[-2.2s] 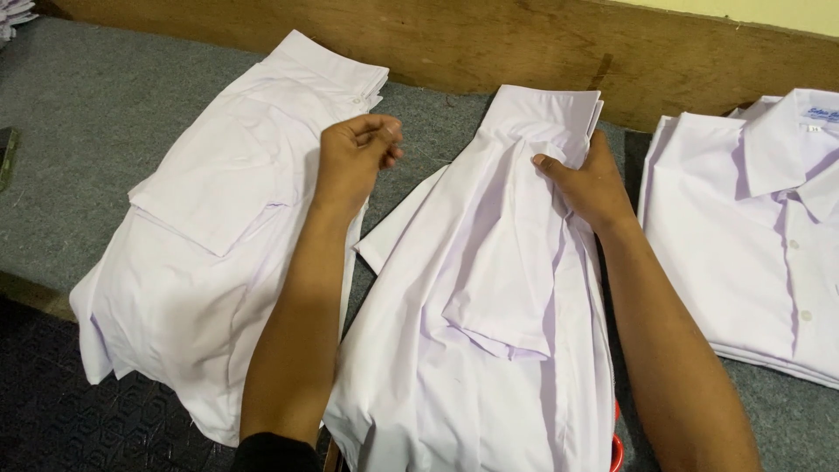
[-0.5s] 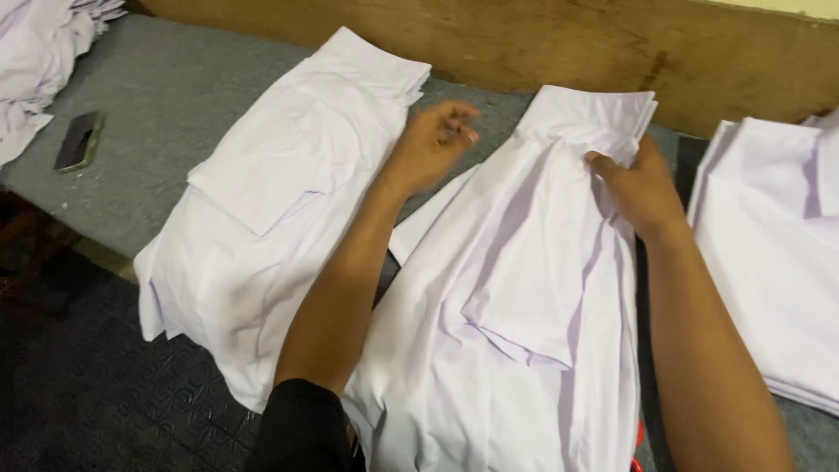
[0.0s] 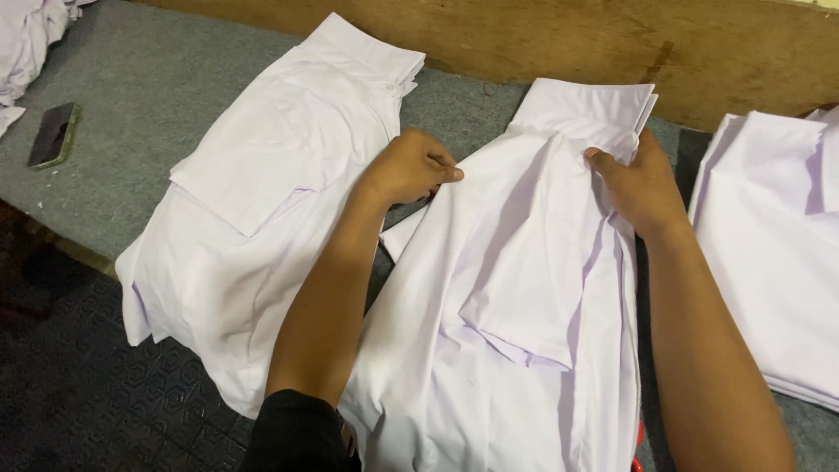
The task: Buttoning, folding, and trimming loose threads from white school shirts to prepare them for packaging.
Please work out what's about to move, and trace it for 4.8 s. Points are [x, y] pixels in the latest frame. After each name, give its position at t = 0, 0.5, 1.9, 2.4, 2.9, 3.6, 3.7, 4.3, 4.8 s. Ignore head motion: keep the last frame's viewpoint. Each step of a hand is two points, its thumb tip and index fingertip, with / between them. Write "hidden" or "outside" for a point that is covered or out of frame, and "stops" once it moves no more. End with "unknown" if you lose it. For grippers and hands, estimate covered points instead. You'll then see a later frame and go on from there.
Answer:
white school shirt: [518, 288] [509, 290] [524, 274] [530, 277] [524, 282] [518, 280] [518, 281] [500, 278] [492, 286]
left hand: [460, 174]/[457, 182] [436, 152]/[437, 151] [562, 144]/[568, 123] [559, 186]/[571, 199] [519, 179]/[530, 178] [527, 155]/[528, 163] [624, 115]/[626, 126] outside outside
right hand: [590, 149]/[606, 132] [578, 152]/[604, 135] [637, 117]/[606, 135] [568, 150]/[607, 121] [604, 199]/[607, 142] [595, 194]/[595, 144] [595, 192]/[593, 153] [594, 196]/[582, 150] [617, 136]/[617, 179]

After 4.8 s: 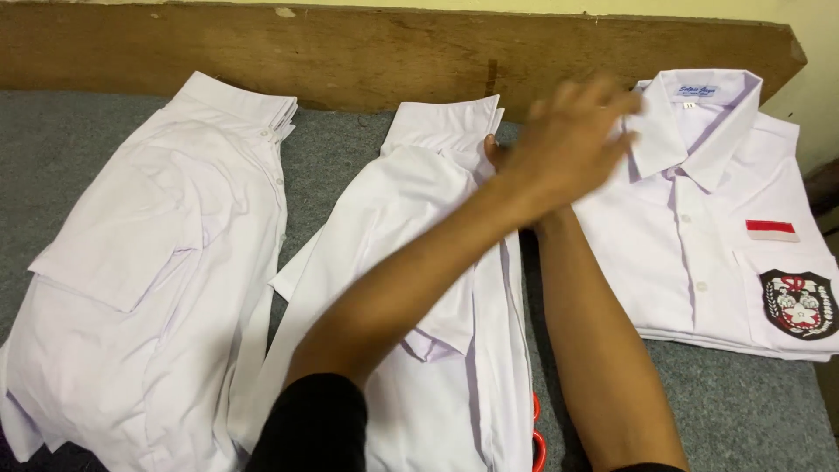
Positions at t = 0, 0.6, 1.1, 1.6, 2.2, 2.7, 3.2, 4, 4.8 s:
white school shirt: [413, 302] [426, 293] [417, 270] [406, 273] [409, 301] [413, 294] [406, 295] [406, 299] [407, 287]
red-handled scissors: [537, 420] [537, 420] [537, 420] hidden hidden hidden [530, 396] outside [511, 300]
left hand: [635, 144]/[643, 124] [466, 178]/[443, 164] [335, 111]/[334, 105] [272, 95]/[270, 98] [430, 255]/[432, 251] [423, 230]/[423, 239] [423, 219]/[422, 223] [421, 244]/[441, 228] [425, 237]/[424, 247]
right hand: [485, 143]/[501, 180] [470, 140]/[460, 172] [499, 122]/[516, 147] [530, 104]/[523, 118] [512, 121]/[529, 95] [555, 426]/[549, 384] [519, 445]/[520, 414] outside [527, 329]/[518, 289]

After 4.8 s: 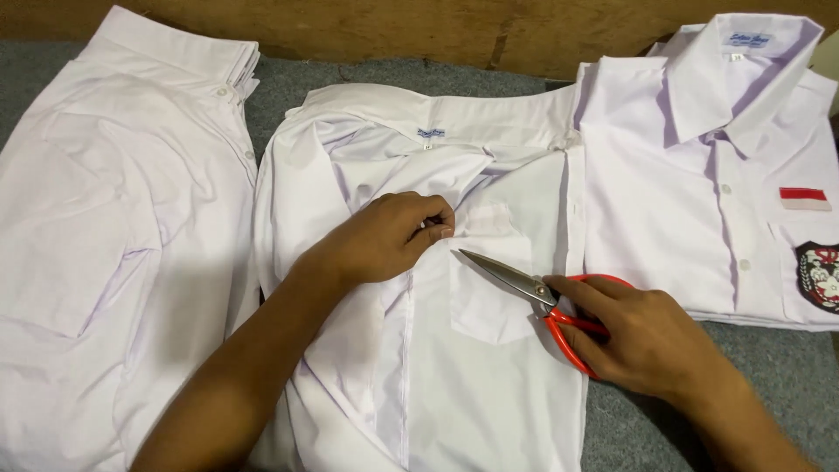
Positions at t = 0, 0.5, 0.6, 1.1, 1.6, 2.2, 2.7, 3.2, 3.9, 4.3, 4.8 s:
right hand: [564, 327]/[549, 281] [555, 330]/[545, 272] [556, 331]/[544, 272] [554, 329]/[543, 268] [550, 330]/[539, 270] [550, 329]/[540, 271] [545, 327]/[538, 274] [545, 327]/[538, 272] [546, 325]/[538, 273] [549, 325]/[543, 274] [553, 328]/[543, 277]

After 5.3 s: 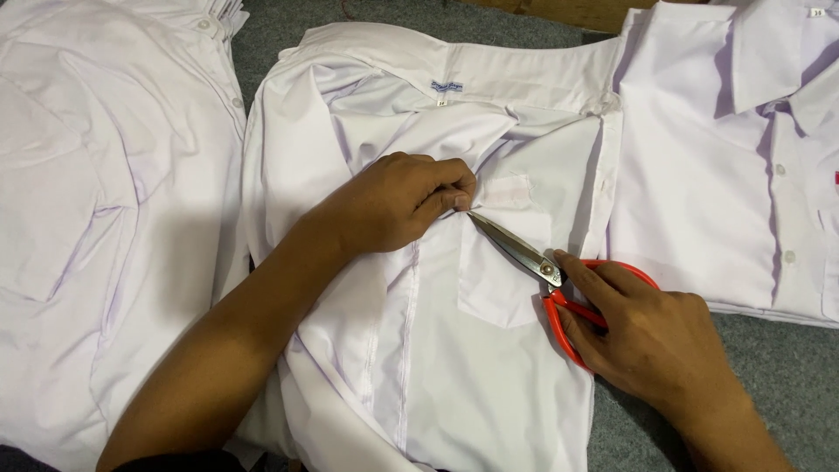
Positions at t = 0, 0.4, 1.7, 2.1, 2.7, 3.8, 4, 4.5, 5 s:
white school shirt: [426, 258] [425, 260] [428, 258] [428, 258] [428, 258] [428, 258] [428, 258] [430, 241] [431, 243]
red-handled scissors: [553, 278] [552, 278] [572, 260] [568, 253] [567, 252] [571, 225] [561, 235] [579, 241] [579, 243]
right hand: [561, 311]/[560, 252] [563, 308]/[558, 253] [584, 284]/[588, 239] [568, 283]/[580, 230] [563, 281]/[579, 230] [583, 262]/[580, 207] [570, 268]/[566, 212] [592, 275]/[588, 220] [592, 276]/[586, 221]

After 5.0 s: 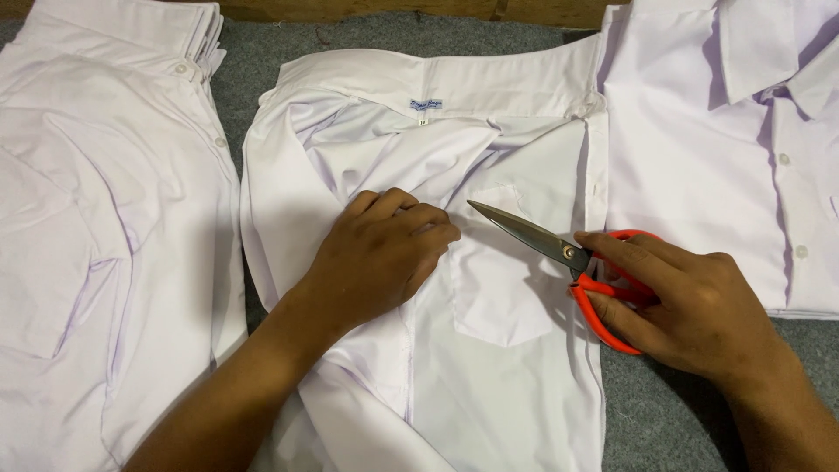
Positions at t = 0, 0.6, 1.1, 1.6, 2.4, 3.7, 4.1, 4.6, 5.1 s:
red-handled scissors: [578, 261] [570, 285] [570, 290] [563, 291] [560, 294] [556, 297] [555, 298] [561, 289] [553, 286]
left hand: [435, 239]/[448, 240] [421, 234]/[436, 243] [409, 233]/[445, 242] [421, 234]/[444, 245] [416, 236]/[448, 241] [416, 236]/[446, 244] [412, 236]/[449, 242] [423, 229]/[434, 241] [429, 229]/[436, 238]
right hand: [595, 294]/[583, 239] [591, 316]/[575, 262] [591, 318]/[578, 267] [578, 319]/[569, 270] [573, 316]/[566, 271] [580, 332]/[562, 267] [578, 332]/[560, 270] [579, 320]/[576, 263] [567, 315]/[564, 261]

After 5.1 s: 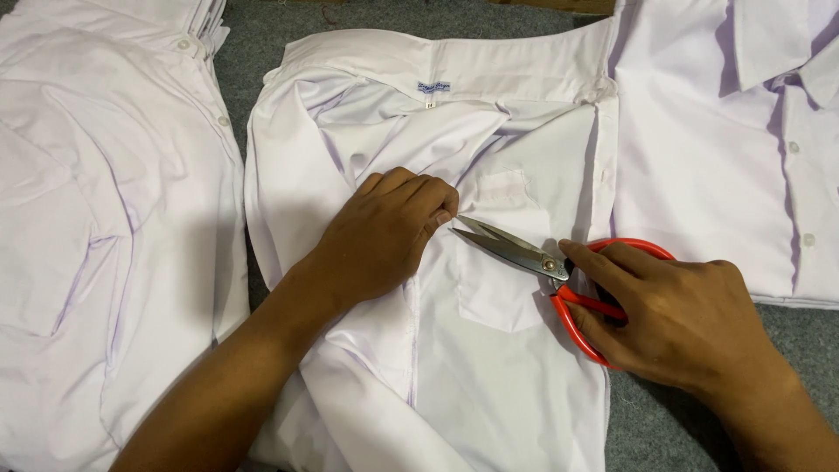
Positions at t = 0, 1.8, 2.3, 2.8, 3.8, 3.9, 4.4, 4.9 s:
white school shirt: [430, 262] [445, 273] [445, 273] [445, 273] [433, 249] stops
red-handled scissors: [560, 271] [636, 193] [637, 190] [684, 169] [653, 191] [651, 190] [657, 245] [646, 260]
left hand: [436, 212]/[443, 222] [603, 143]/[597, 148] outside [784, 179]/[827, 171] [519, 191]/[524, 195] [512, 185]/[516, 194] [515, 180]/[523, 194] [489, 183]/[518, 196]
right hand: [573, 301]/[571, 247] [636, 223]/[653, 170] [638, 225]/[655, 166] [650, 201]/[675, 146] [652, 224]/[665, 171] [651, 226]/[664, 170] [675, 287]/[664, 229] [664, 297]/[653, 245]

